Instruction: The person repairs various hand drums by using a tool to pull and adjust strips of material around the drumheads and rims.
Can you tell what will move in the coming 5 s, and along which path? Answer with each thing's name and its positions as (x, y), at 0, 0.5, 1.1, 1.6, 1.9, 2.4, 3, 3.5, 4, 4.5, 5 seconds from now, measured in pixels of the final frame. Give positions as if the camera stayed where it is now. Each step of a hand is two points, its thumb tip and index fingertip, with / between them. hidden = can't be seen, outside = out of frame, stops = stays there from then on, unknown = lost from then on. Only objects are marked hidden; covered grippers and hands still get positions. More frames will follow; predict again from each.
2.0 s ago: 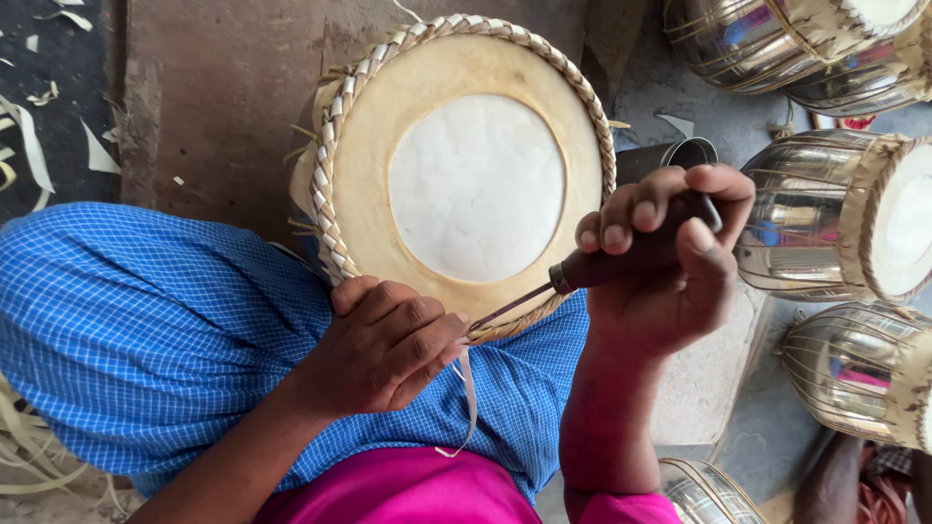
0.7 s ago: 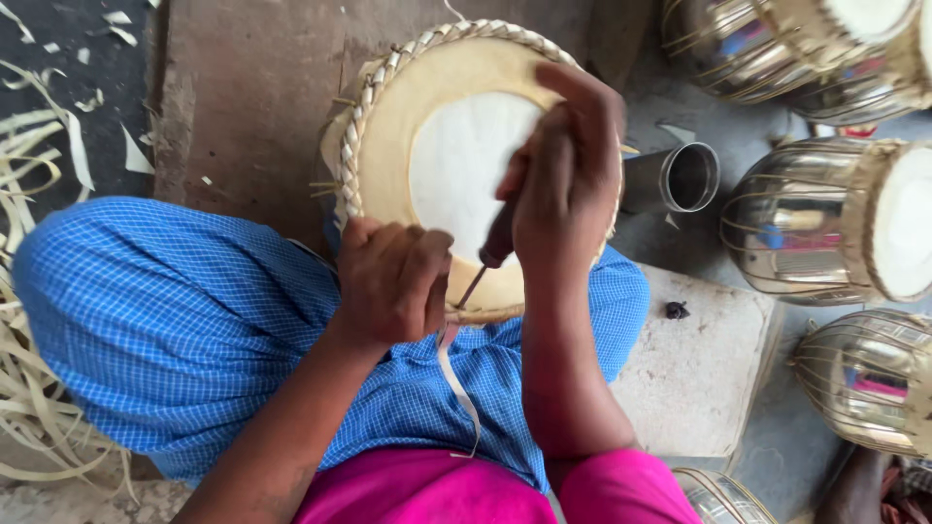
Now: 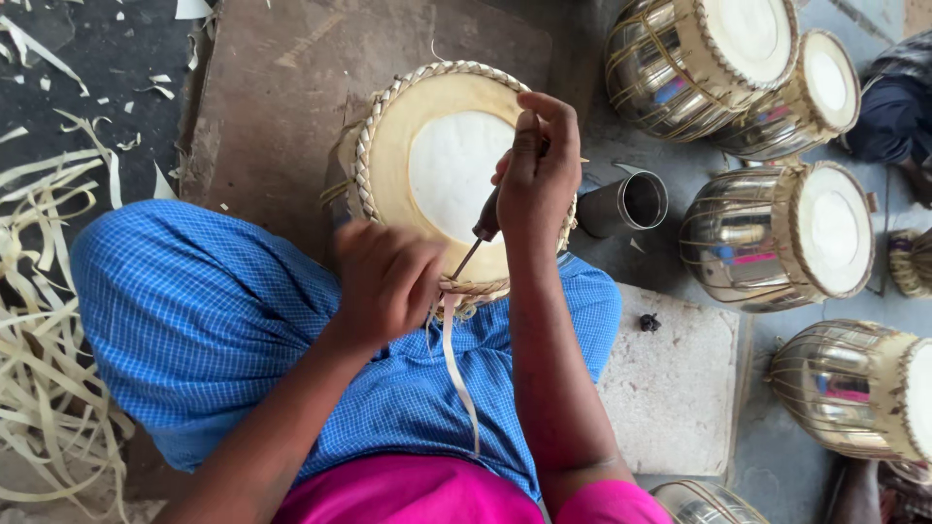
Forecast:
wooden-handled awl: (491, 215) (509, 203) (509, 203) (509, 203) (509, 203) (509, 213) (510, 223) (489, 206) (483, 289) (477, 371) (477, 371)
hand drum with braided rim: (459, 185) (456, 187) (456, 187) (456, 187) (456, 187) (453, 191) (452, 193) (453, 177) (476, 172) (477, 175) (462, 176)
pale rawhide lacing strip: (457, 378) (456, 371) (463, 394) (448, 382) (436, 379) (422, 376) (421, 376) (446, 361) (475, 312) (493, 318) (521, 315)
left hand: (434, 255)/(432, 248) (440, 309)/(436, 314) (438, 317)/(434, 312) (445, 313)/(422, 311) (427, 306)/(401, 284) (427, 297)/(399, 272) (456, 301)/(421, 279) (464, 295)/(478, 283) (469, 294)/(486, 278) (448, 306)/(459, 268) (439, 291)/(433, 274)
right hand: (526, 112)/(521, 98) (542, 206)/(573, 185) (445, 342)/(448, 350) (459, 324)/(463, 314) (541, 219)/(583, 193) (534, 154)/(553, 127) (562, 156)/(550, 136) (530, 115)/(521, 69) outside (498, 300)/(516, 272) (442, 287)/(452, 272)

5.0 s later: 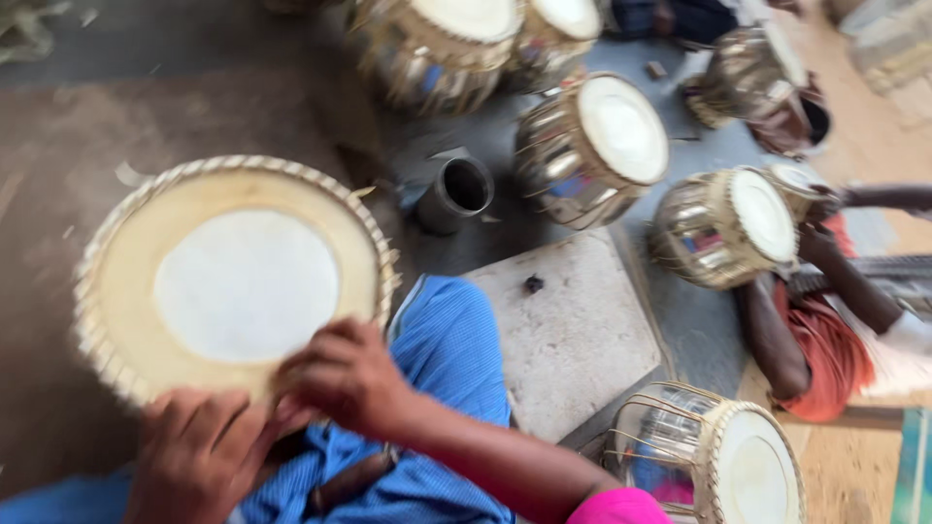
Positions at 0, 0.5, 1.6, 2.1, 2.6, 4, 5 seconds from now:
wooden-handled awl: (354, 480) (354, 480) (354, 480) (376, 482) (525, 175) (237, 322) (266, 330)
hand drum with braided rim: (237, 288) (242, 282) (262, 285) (256, 281) (247, 293) (247, 289) (254, 282)
pale rawhide lacing strip: (345, 429) (386, 397) (311, 423) (326, 463) (341, 455) stops
left hand: (290, 412)/(269, 404) (309, 395)/(283, 378) (312, 371)/(300, 381) (308, 349)/(290, 359) (296, 364)/(279, 376) (303, 365)/(290, 381) (283, 342)/(266, 368)
right hand: (289, 408)/(288, 389) (363, 346)/(376, 346) (329, 439)/(344, 428) (406, 496)/(369, 429) (535, 180)/(543, 154) (346, 224)/(305, 198) (228, 236)/(226, 270)

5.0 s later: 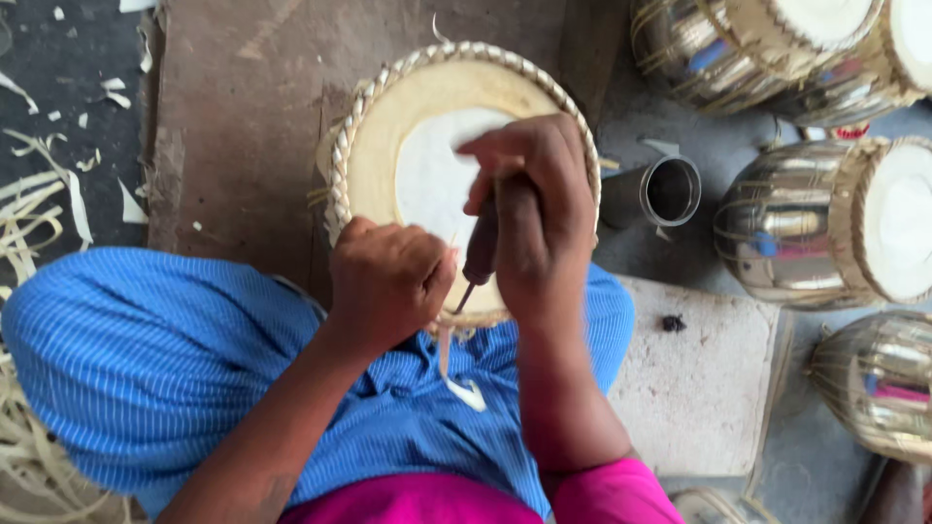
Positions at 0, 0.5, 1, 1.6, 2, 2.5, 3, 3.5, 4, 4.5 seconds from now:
wooden-handled awl: (482, 247) (484, 217) stops
pale rawhide lacing strip: (450, 378) (450, 378) (426, 345) (404, 356) (410, 367) (425, 379) (425, 379) (432, 380) (427, 379) (418, 375)
left hand: (452, 252)/(428, 267) (435, 240)/(434, 232) (426, 322)/(429, 342) (455, 374)/(464, 346) (455, 352)/(457, 334) (446, 323)/(452, 315) (442, 310)/(440, 305) (442, 309)/(439, 304) (451, 317)/(452, 310) (456, 311)/(451, 304)
right hand: (504, 141)/(476, 171) (587, 225)/(559, 221) (446, 371)/(436, 377) (455, 381)/(454, 364) (465, 334)/(479, 319) (505, 283)/(524, 265) (467, 157)/(494, 87) (473, 158)/(501, 91) stops

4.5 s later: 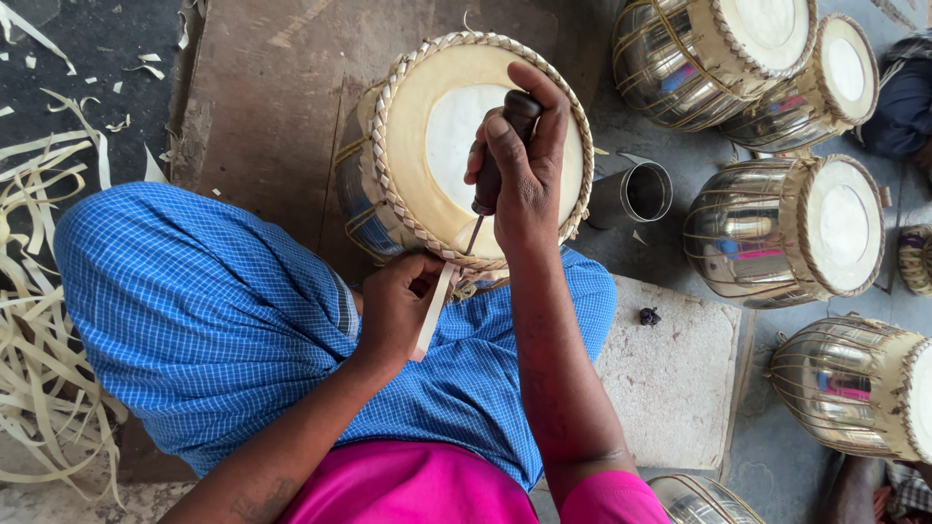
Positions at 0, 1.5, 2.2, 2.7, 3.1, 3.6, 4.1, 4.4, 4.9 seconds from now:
wooden-handled awl: (491, 178) (459, 350) (459, 350) (459, 350) (459, 350) (458, 361) (677, 239) (621, 205) (595, 253)
pale rawhide lacing strip: (431, 317) (470, 289) (516, 240) (522, 209) (532, 226) (526, 160) stops
left hand: (461, 275)/(456, 270) (468, 265)/(474, 237) (465, 282)/(465, 254) (479, 277)/(471, 260) (484, 276)/(477, 258) (483, 282)/(499, 250) (480, 288)/(484, 257) (481, 295)/(478, 267) (483, 294)/(478, 274)
right hand: (496, 124)/(520, 74) (492, 278)/(502, 255) (489, 280)/(506, 222) (505, 295)/(524, 237) (511, 243)/(524, 245) (426, 381)/(420, 364) (737, 281)/(750, 252) (695, 258)/(702, 238) (591, 313)/(653, 310)

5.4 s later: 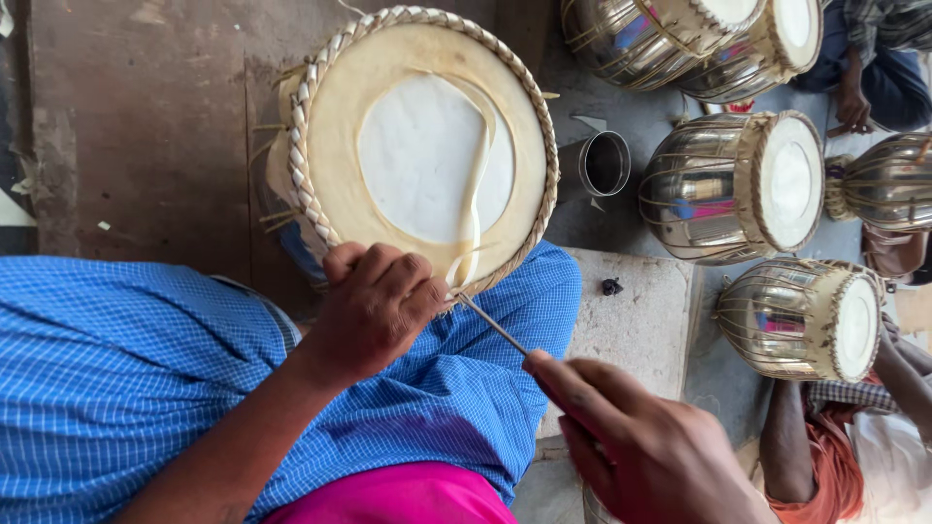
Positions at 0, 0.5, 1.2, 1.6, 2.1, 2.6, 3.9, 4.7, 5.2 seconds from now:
wooden-handled awl: (561, 390) (557, 380) (470, 360) (495, 380) (495, 380) (477, 358) (452, 349) (458, 358) (426, 431)
pale rawhide lacing strip: (476, 172) (476, 172) (476, 172) (476, 172) (479, 156) (480, 164) (494, 181) stops
left hand: (435, 298)/(438, 293) (442, 302)/(445, 297) (462, 262)/(459, 250) (464, 274)/(474, 260) (473, 277)/(473, 270) (449, 258)/(440, 251) (446, 274)/(445, 253) (439, 262)/(451, 235) (425, 268)/(443, 238)
right hand: (570, 430)/(542, 369) (558, 411)/(542, 351) (477, 377)/(470, 323) (484, 276)/(472, 271) (471, 283)/(477, 279) (456, 378)/(463, 316) (424, 356)/(430, 310) (432, 365)/(428, 317) (432, 447)/(422, 413)

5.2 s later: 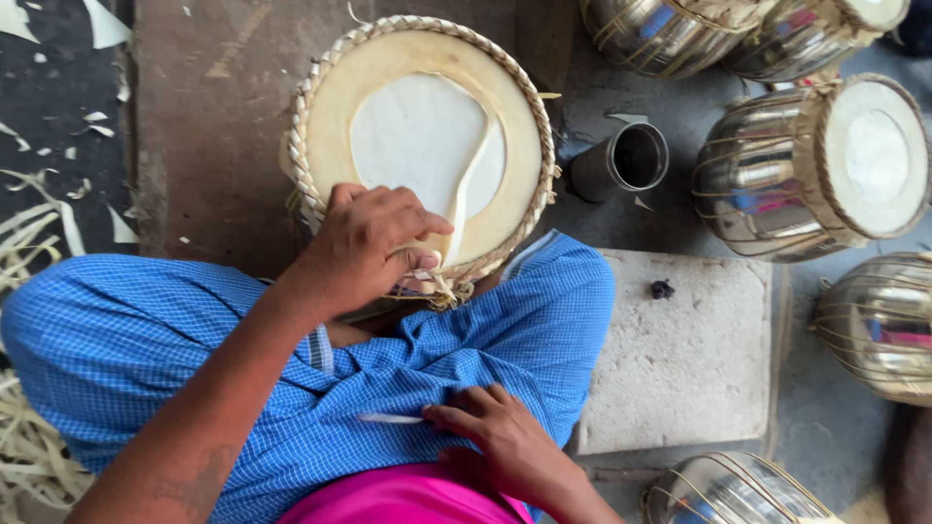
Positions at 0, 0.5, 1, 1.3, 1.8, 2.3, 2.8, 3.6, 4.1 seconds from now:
wooden-handled awl: (434, 421) (436, 417) (436, 417) (438, 426) (638, 275) (521, 267) (547, 388) (549, 375) (504, 368)
left hand: (433, 263)/(447, 233) (432, 296)/(438, 256) (434, 291)/(429, 257) (435, 297)/(439, 251) (446, 299)/(441, 271) (450, 308)/(439, 288) (450, 303)/(446, 278) (455, 296)/(450, 277) (452, 290)/(448, 281)
right hand: (450, 442)/(440, 408) (465, 305)/(458, 318) (482, 326)/(470, 336) (480, 436)/(465, 404) (818, 298)/(755, 260) (670, 326)/(666, 286) (548, 437)/(559, 380) (554, 398)/(553, 343) (499, 386)/(515, 340)

